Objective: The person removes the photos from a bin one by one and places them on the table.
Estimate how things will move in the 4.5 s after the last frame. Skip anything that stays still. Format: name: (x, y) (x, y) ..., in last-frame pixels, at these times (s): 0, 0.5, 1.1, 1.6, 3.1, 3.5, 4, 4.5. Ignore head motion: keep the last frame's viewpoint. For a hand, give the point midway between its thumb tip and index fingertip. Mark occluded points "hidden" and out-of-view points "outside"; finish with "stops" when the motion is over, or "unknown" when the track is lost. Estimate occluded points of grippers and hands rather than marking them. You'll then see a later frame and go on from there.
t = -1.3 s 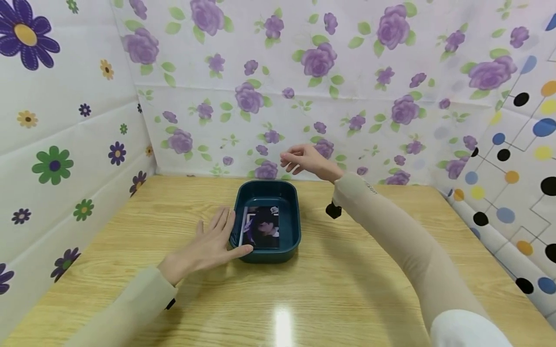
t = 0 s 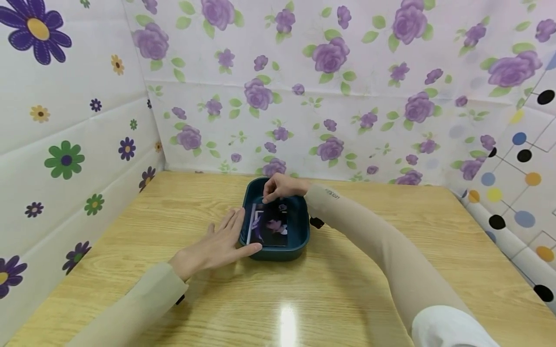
dark purple portrait photo: (268, 225) (268, 225) (268, 223) (270, 200) (344, 210) stops
right hand: (262, 200) (262, 207) (263, 210) (267, 185) (331, 198) (299, 182) (270, 201) (268, 214)

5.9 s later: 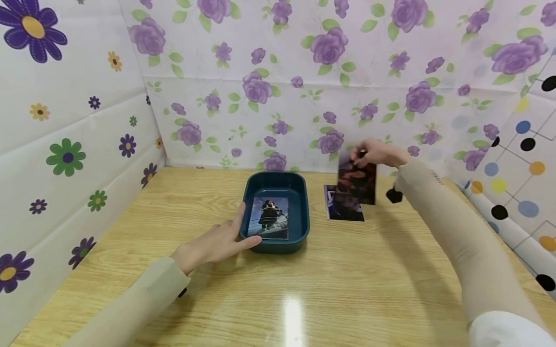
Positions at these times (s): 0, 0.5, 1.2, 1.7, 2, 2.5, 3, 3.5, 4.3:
reddish-brown photo: (357, 176) (385, 201) (380, 203) stops
blue photo of a figure in black: (268, 218) (268, 218) (268, 218) (268, 218) (268, 218) (268, 218) (268, 218) (268, 217) (328, 167)
right hand: (351, 164) (375, 187) (369, 192) (365, 188) (336, 177) (284, 183) (268, 204) (267, 209) (326, 154)

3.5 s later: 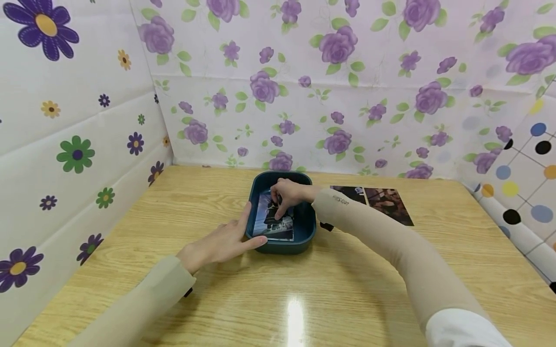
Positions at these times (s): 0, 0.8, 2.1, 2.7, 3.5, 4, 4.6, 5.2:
blue photo of a figure in black: (275, 217) (337, 167) (424, 206) stops
black-and-white group scene photo: hidden (274, 219) (274, 219) (274, 219) (274, 219) (274, 219) (275, 214) (327, 161)
right hand: (273, 209) (333, 155) (414, 190) (394, 183) (285, 190) (278, 212) (274, 204) (331, 151)

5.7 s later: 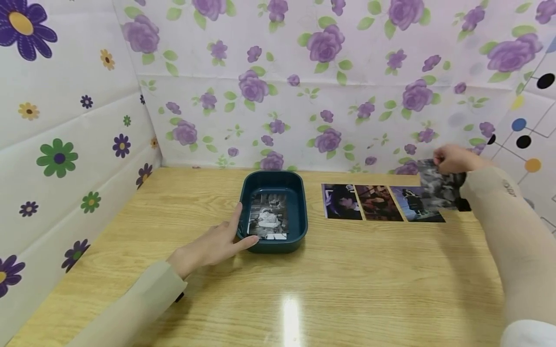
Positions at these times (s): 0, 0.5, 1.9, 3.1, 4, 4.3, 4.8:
black-and-white group scene photo: (442, 185) (459, 201) (446, 206) stops
gray photo of a figure in a white dress: (268, 217) (268, 217) (268, 217) (268, 217) (267, 207) (268, 206) (271, 197)
right hand: (428, 164) (456, 183) (426, 184) (268, 201) (264, 194) (267, 192) (271, 182)

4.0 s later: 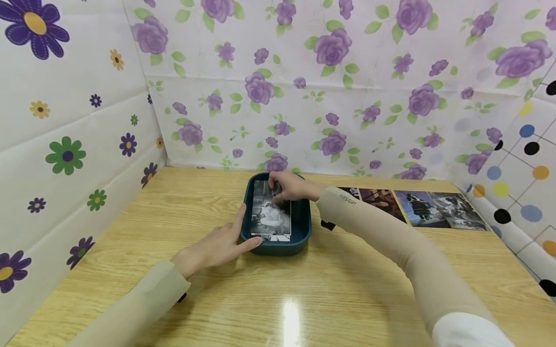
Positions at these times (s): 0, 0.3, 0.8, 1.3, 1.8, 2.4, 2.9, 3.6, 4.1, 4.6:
gray photo of a figure in a white dress: (271, 208) (272, 207) (276, 199) (346, 218) (359, 251) stops
white photo of a long-haired woman: hidden hidden (273, 219) (273, 219) (273, 219) (273, 219) (273, 219) (266, 217) (274, 199) (341, 195)
right hand: (269, 195) (271, 194) (276, 184) (339, 200) (348, 233) (319, 208) (273, 205) (275, 207) (279, 185) (344, 181)

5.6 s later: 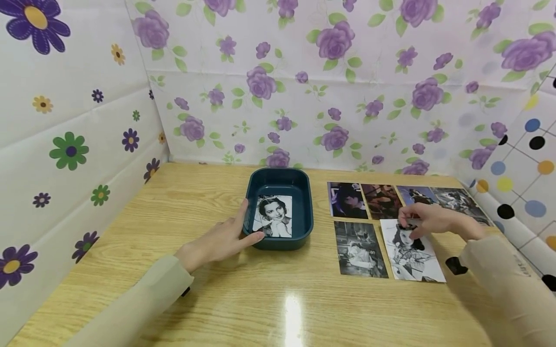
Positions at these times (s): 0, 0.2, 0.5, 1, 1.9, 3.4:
white photo of a long-haired woman: (411, 251) (409, 251) (408, 252) (399, 258) stops
black-and-white close-up portrait photo: (273, 216) (273, 216) (273, 216) (273, 216) (273, 216) (346, 185)
right hand: (401, 232) (399, 233) (399, 233) (378, 215) (272, 208) (343, 167)

